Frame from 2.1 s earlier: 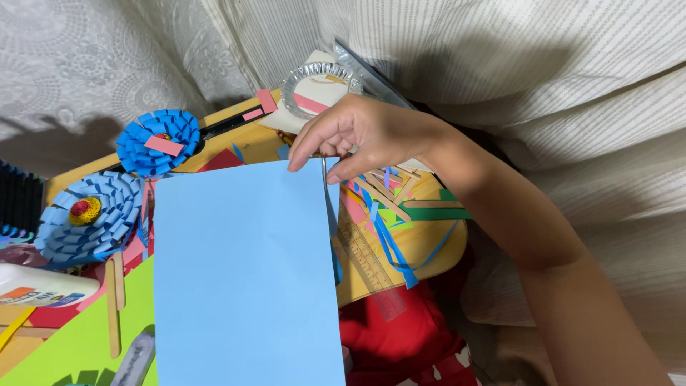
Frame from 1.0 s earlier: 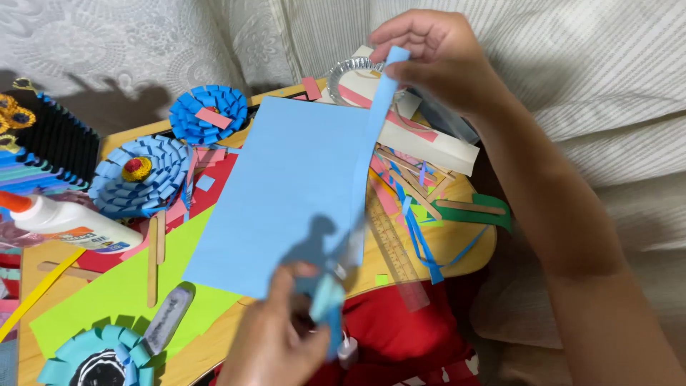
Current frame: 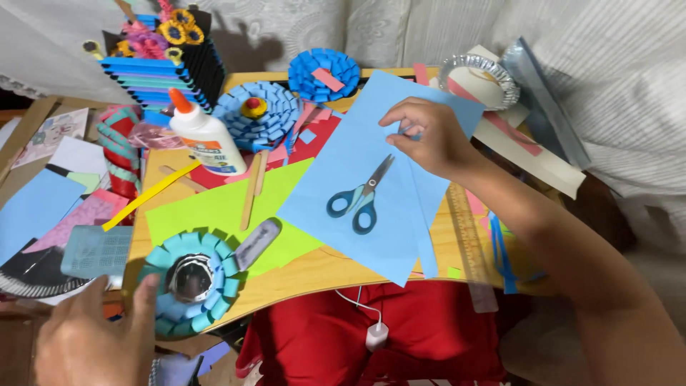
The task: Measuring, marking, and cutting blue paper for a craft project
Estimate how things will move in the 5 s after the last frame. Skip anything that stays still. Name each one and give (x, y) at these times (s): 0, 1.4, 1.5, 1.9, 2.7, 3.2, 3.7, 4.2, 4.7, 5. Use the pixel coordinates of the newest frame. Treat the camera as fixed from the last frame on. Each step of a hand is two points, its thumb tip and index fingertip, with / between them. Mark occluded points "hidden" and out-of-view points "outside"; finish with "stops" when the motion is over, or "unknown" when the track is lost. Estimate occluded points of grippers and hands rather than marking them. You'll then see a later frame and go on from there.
light blue paper strip: (417, 206) (360, 201) (360, 201) (360, 201) (360, 201) (360, 201) (360, 201) (360, 201) (359, 192) (358, 193)
teal-handled scissors: (366, 193) (331, 197) (333, 189) (328, 218) stops
yellow pencil: (435, 188) (435, 188) (435, 188) (408, 165) (336, 104) (233, 113) (331, 251) (338, 236) (345, 234) (350, 233)
clear plastic ruler: (465, 231) (465, 231) (465, 231) (442, 247) (444, 219) (401, 185) (378, 178) stops
left hand: (156, 272)/(109, 277) (327, 222)/(331, 215) (336, 224)/(342, 216) (427, 197)/(431, 199) (315, 134)/(311, 119) (306, 153)/(306, 131) (364, 192)/(351, 201) (363, 222)/(355, 200) (371, 231)/(358, 195) (371, 234)/(361, 195)
right hand: (390, 138)/(383, 126) (442, 248)/(420, 217) (475, 308)/(428, 248) (449, 310)/(424, 286) (451, 384)/(428, 368) (417, 274)/(395, 266) (404, 239)/(376, 226) (386, 227)/(373, 175) (416, 280)/(374, 198) (412, 277)/(372, 196)

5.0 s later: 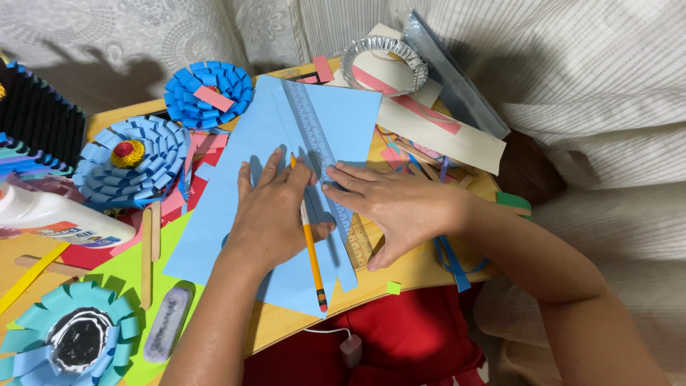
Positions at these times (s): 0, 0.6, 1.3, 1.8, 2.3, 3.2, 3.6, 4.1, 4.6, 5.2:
yellow pencil: (308, 233) (309, 231) (305, 228) (299, 227) (297, 224) (260, 196) (296, 201) (305, 205) (309, 212) (315, 210)
left hand: (329, 231)/(314, 191) (319, 223)/(316, 190) (328, 217)/(315, 184) (318, 221)/(315, 179) (317, 212)/(313, 169) (302, 171)/(295, 150) (299, 192)/(302, 153) (308, 195)/(301, 167) (299, 202)/(302, 183) (310, 207)/(306, 183)
right hand: (374, 273)/(327, 191) (373, 246)/(318, 214) (350, 227)/(330, 169) (362, 260)/(325, 177) (361, 258)/(327, 170) (346, 225)/(319, 172) (339, 225)/(315, 169) (337, 227)/(318, 174) (335, 233)/(317, 172) (336, 242)/(311, 165)

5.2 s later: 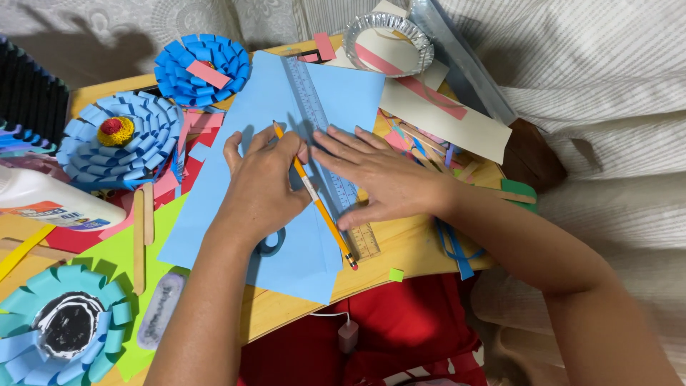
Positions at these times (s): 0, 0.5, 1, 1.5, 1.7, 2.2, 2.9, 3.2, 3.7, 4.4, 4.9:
yellow pencil: (314, 195) (311, 196) (309, 203) stops
left hand: (309, 192)/(305, 167) (321, 203)/(304, 170) (320, 210)/(307, 175) (319, 209)/(306, 174) (318, 210)/(305, 175) (321, 217)/(295, 177) stops
right hand: (336, 228)/(311, 148) (355, 241)/(323, 157) (355, 243)/(324, 158) (358, 249)/(326, 163) (359, 247)/(327, 163) (361, 246)/(326, 162) (361, 245)/(327, 161) (361, 246)/(327, 161) (359, 246)/(328, 161) (359, 246)/(329, 161) (358, 244)/(317, 175)

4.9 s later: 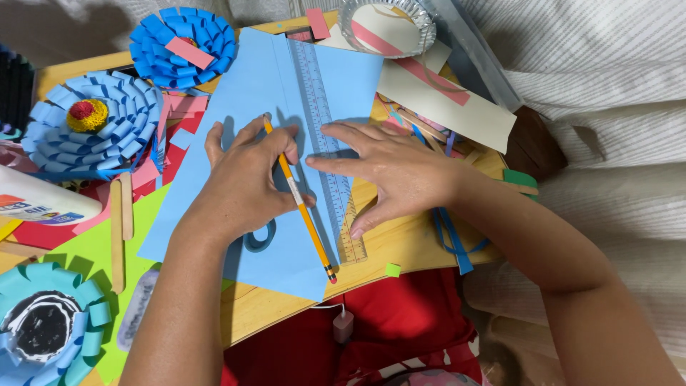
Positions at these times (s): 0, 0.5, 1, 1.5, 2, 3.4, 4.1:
yellow pencil: (298, 198) (294, 183) (220, 115) (240, 126) (261, 130) (271, 139) (259, 81)
clear plastic ruler: (324, 148) (335, 140) stops
left hand: (314, 211)/(286, 170) (306, 164)/(285, 146) (305, 163)/(316, 172) (328, 170)/(318, 182) (333, 179)/(312, 198) (337, 186)/(319, 203) (267, 136)/(240, 169)
right hand: (354, 238)/(310, 165) (355, 237)/(309, 168) (355, 238)/(322, 172) (355, 238)/(317, 174) (355, 238)/(319, 174) (354, 239)/(327, 177) (357, 238)/(311, 168)

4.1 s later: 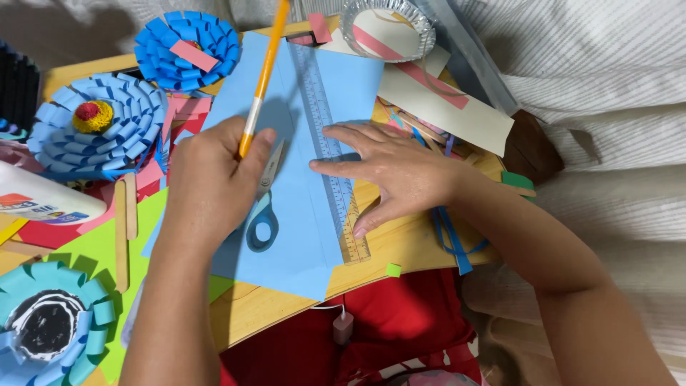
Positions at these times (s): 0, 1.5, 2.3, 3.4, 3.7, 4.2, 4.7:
light blue paper strip: (309, 154) (335, 152) (333, 150) (332, 155) (320, 159) (320, 162) (316, 166)
yellow pencil: (263, 84) (255, 105) stops
left hand: (269, 137)/(242, 169) (340, 174)/(327, 138) (340, 170)/(334, 155) (340, 168)/(336, 167) (318, 154)/(312, 146) (317, 154)/(310, 145) (311, 151)/(307, 146)
right hand: (356, 238)/(312, 169) (337, 180)/(344, 193) (338, 185)/(350, 183) (336, 187)/(340, 182) (349, 172)/(340, 168) (334, 196)/(326, 193) (341, 195)/(323, 193)

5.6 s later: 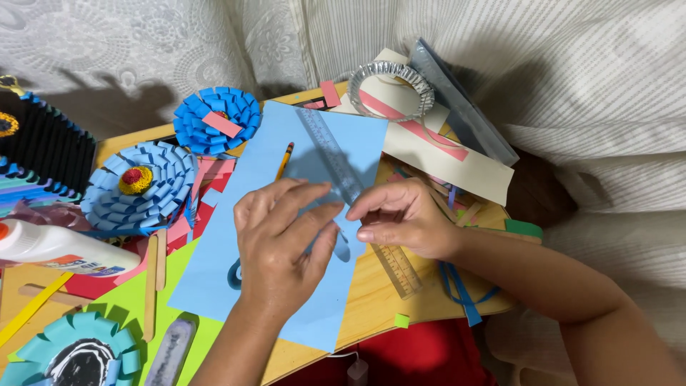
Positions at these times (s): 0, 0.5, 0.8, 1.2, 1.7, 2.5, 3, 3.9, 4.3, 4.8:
light blue paper strip: (346, 225) (350, 220) (350, 221) (351, 223) (353, 226) (354, 234) (355, 233) (331, 209) (336, 228) (323, 188)
left hand: (329, 216)/(341, 210) (339, 217)/(343, 219) (340, 221)/(345, 222) (346, 229)/(347, 233) (348, 230)/(348, 234) (348, 236)/(348, 242) (346, 234)/(350, 235) (324, 216)/(315, 204) (328, 221)/(326, 200) (294, 195)/(316, 200)
right hand: (362, 239)/(352, 220) (354, 226)/(351, 205) (353, 223)/(351, 205) (353, 222)/(355, 211) (351, 230)/(353, 215) (353, 237)/(354, 225) (355, 229)/(358, 223) (361, 206)/(366, 192) (352, 232)/(344, 227) (353, 214)/(345, 201)

